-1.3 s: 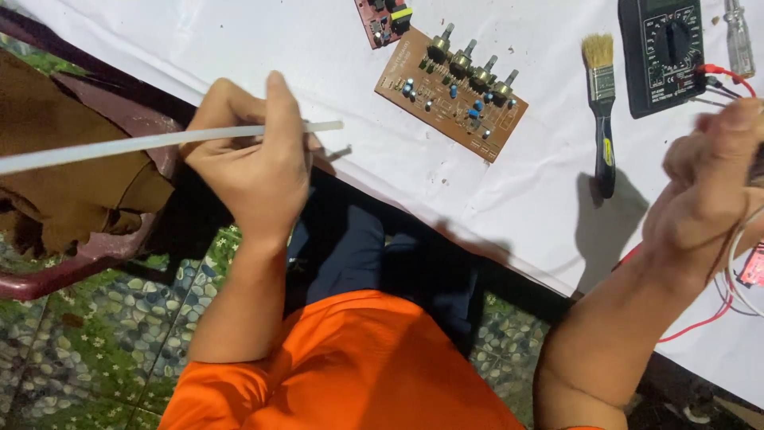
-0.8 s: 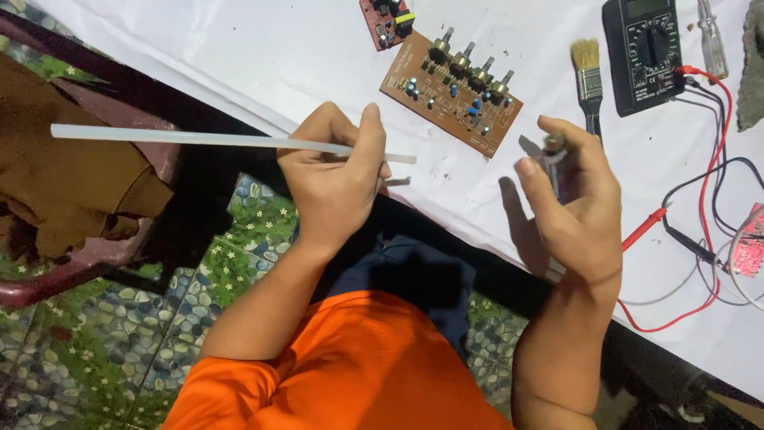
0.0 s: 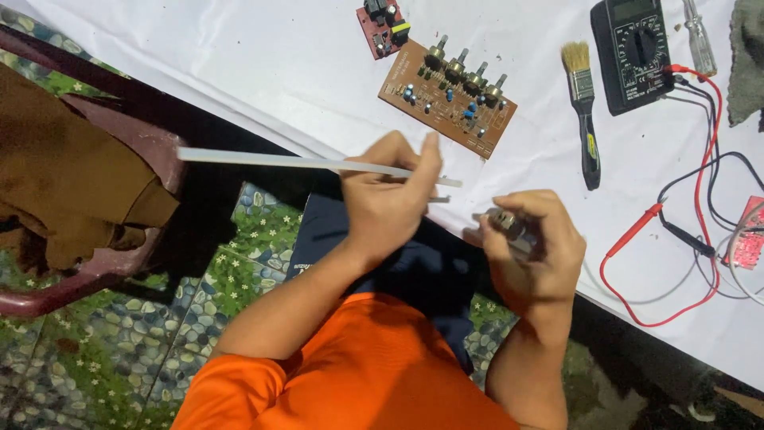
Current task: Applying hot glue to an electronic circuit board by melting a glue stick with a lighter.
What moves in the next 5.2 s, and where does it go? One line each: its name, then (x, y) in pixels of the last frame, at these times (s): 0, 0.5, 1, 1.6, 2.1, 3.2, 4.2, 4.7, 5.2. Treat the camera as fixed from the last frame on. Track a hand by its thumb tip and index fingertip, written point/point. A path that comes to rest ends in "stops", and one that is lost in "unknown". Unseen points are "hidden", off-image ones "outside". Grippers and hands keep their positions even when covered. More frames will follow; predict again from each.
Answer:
translucent white glue stick: (320, 164) (470, 222) (255, 191) (263, 180) (269, 181) (279, 169) (318, 158) (373, 156) (618, 130)
plastic lighter: (513, 232) (543, 251) (527, 129) (490, 202) (491, 184) (485, 161) (527, 201) (513, 241) (699, 249)
brown circuit board with four knobs: (448, 98) (448, 98) (443, 97) (429, 121) (428, 120) (425, 119) (435, 126) stops
left hand: (434, 139)/(425, 178) (516, 201)/(511, 202) (366, 152)/(374, 194) (366, 147)/(376, 186) (370, 150)/(379, 191) (373, 147)/(378, 188) (413, 151)/(409, 192) (453, 168)/(443, 209) (478, 227)/(461, 209)
right hand: (483, 215)/(500, 205) (512, 224)/(532, 208) (486, 149)/(529, 89) (446, 207)/(486, 160) (457, 178)/(487, 150) (444, 150)/(481, 128) (482, 185)/(495, 162) (476, 224)/(477, 215) (678, 208)/(680, 213)

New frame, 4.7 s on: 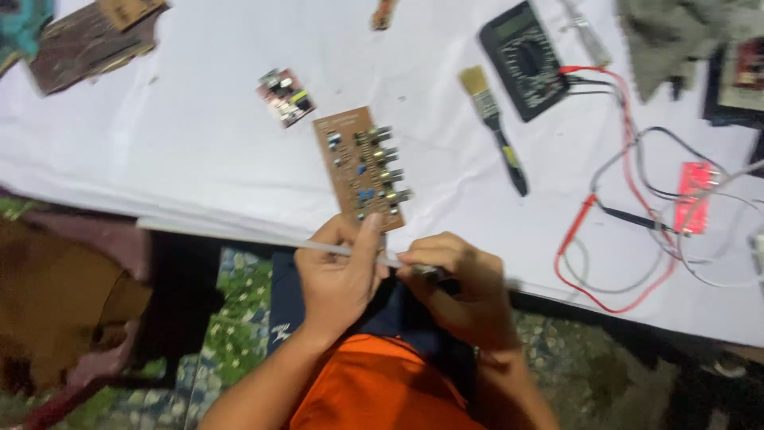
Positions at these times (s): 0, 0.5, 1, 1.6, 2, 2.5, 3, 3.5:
translucent white glue stick: (272, 239) (518, 146) (658, 93) (643, 95) stops
plastic lighter: (439, 278) (629, 236) (685, 188) (668, 184) (578, 177) stops
black-handled paintbrush: (495, 130) (495, 130) (495, 130) (495, 130) (495, 130) (495, 130) (466, 143) (424, 147)
left hand: (373, 218)/(374, 257) (413, 266)/(395, 252) (385, 291)/(370, 304) (339, 282)/(326, 289) (319, 261)/(321, 285) (302, 256)/(313, 271) (305, 273)/(305, 291) (310, 261)/(323, 286)
right hand: (402, 269)/(400, 261) (600, 201)/(603, 205) (675, 178)/(679, 176) (648, 176)/(650, 159) (566, 176)/(570, 157) (493, 180)/(514, 154) (488, 159)/(485, 151) (435, 144)/(425, 139)

